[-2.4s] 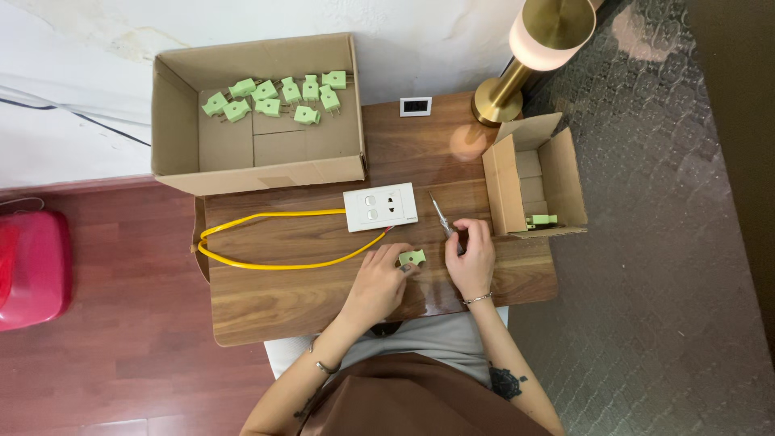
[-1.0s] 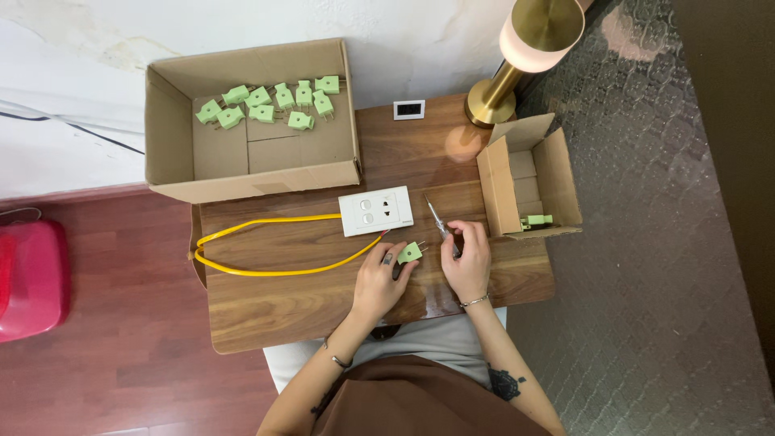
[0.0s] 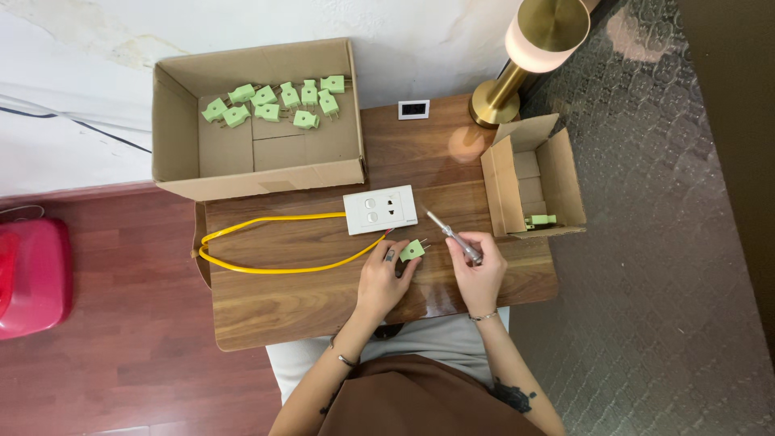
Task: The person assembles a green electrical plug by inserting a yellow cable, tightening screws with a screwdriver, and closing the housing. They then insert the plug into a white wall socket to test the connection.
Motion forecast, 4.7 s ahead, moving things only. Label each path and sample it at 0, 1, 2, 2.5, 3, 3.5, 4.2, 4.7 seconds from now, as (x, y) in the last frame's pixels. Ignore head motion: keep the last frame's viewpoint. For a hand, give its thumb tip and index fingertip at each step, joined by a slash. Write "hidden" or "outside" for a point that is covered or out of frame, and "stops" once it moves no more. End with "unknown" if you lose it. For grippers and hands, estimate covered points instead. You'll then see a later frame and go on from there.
clear-handled screwdriver: (455, 239) (431, 245) (419, 241) (422, 246) (424, 243) (420, 247) (422, 247) (426, 243)
right hand: (447, 240)/(459, 237) (417, 247)/(424, 244) (411, 244)/(413, 238) (419, 244)/(413, 252) (412, 247)/(424, 242) (419, 247)/(414, 250) (412, 252)/(415, 245) (416, 257)/(416, 229)

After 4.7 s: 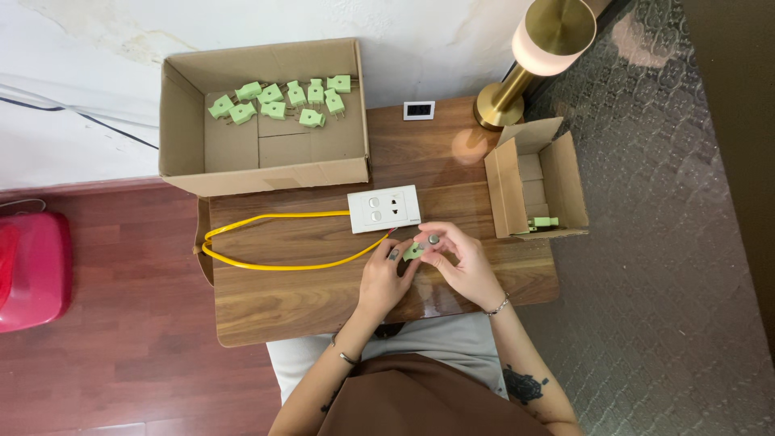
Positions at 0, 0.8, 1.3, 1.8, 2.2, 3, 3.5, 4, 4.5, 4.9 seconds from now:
right hand: (421, 256)/(421, 227) (427, 246)/(412, 238) (418, 254)/(421, 245) (423, 252)/(417, 229) (414, 261)/(423, 250) (420, 259)/(420, 232) (426, 249)/(422, 243) (414, 261)/(420, 240) (427, 246)/(417, 230) (417, 255)/(422, 243)

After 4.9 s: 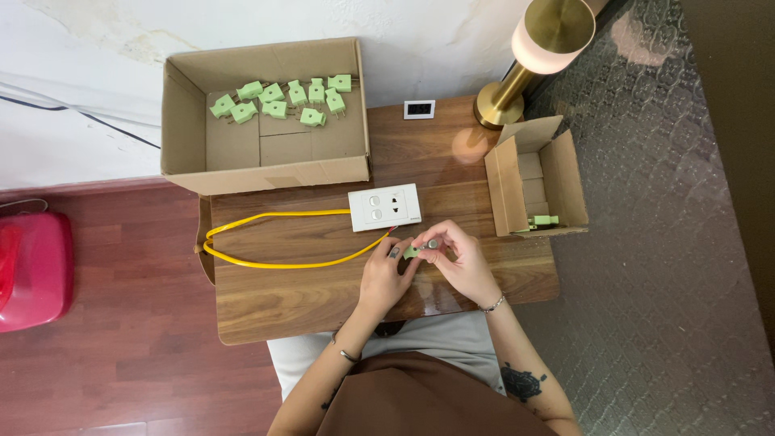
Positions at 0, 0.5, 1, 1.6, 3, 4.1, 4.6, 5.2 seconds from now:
right hand: (417, 252)/(422, 240) (423, 249)/(417, 226) (414, 252)/(419, 240) (419, 255)/(414, 230) (416, 257)/(421, 249) (416, 253)/(417, 245) (421, 252)/(415, 245) (431, 243)/(417, 235)

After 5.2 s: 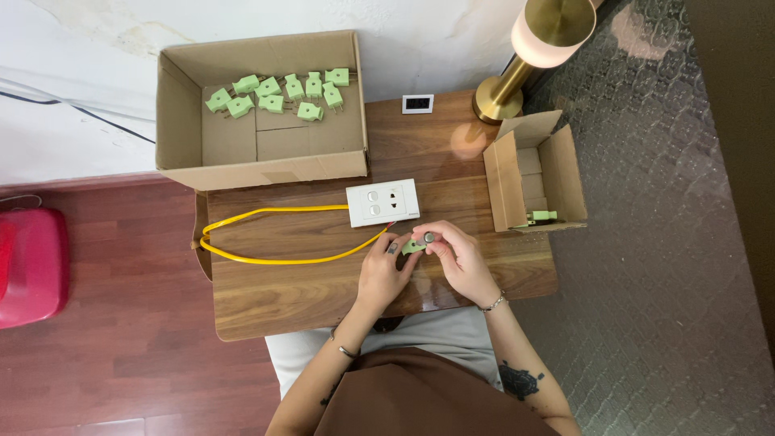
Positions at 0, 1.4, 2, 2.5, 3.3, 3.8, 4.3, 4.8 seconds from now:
clear-handled screwdriver: (427, 239) (462, 219) stops
left hand: (418, 253)/(411, 238) (418, 253)/(411, 237) (418, 254)/(411, 237) (419, 262)/(416, 245) (412, 261)/(412, 243) (410, 268)/(410, 246) stops
right hand: (430, 238)/(416, 230) (464, 234)/(461, 229) (435, 244)/(427, 237) (437, 240)/(429, 235) (424, 255)/(420, 241) (419, 264)/(415, 245) (419, 266)/(417, 246) (425, 263)/(425, 242)

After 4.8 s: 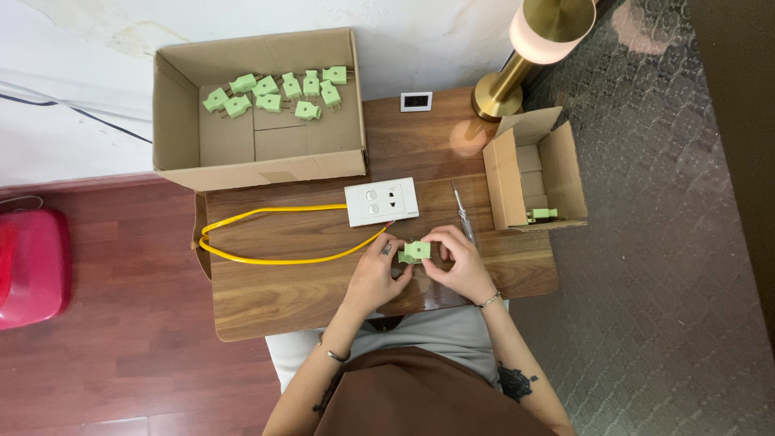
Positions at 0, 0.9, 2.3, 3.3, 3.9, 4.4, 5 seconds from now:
green plug cover: (418, 249) (419, 231) stops
right hand: (424, 262)/(423, 241) (427, 237)/(421, 227) (429, 238)/(421, 229) (432, 249)/(430, 248) (437, 243)/(436, 243) (437, 242)/(435, 240) (428, 261)/(427, 256)

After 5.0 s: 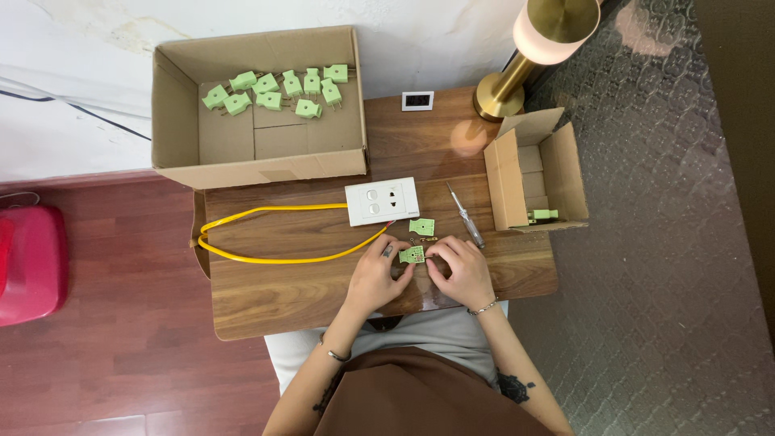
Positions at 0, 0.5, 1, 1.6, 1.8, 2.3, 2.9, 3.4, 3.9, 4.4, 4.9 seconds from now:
brass plug pin: (425, 258) (427, 254) (427, 245) stops
left hand: (410, 266)/(409, 249) (411, 267)/(409, 249) (410, 268)/(408, 251) (410, 269)/(409, 251) (410, 269)/(410, 250) (377, 241)/(374, 231) (382, 250)/(382, 249) (394, 263)/(396, 264) (388, 260)/(394, 265) (394, 259)/(387, 269) (398, 258)/(396, 258)

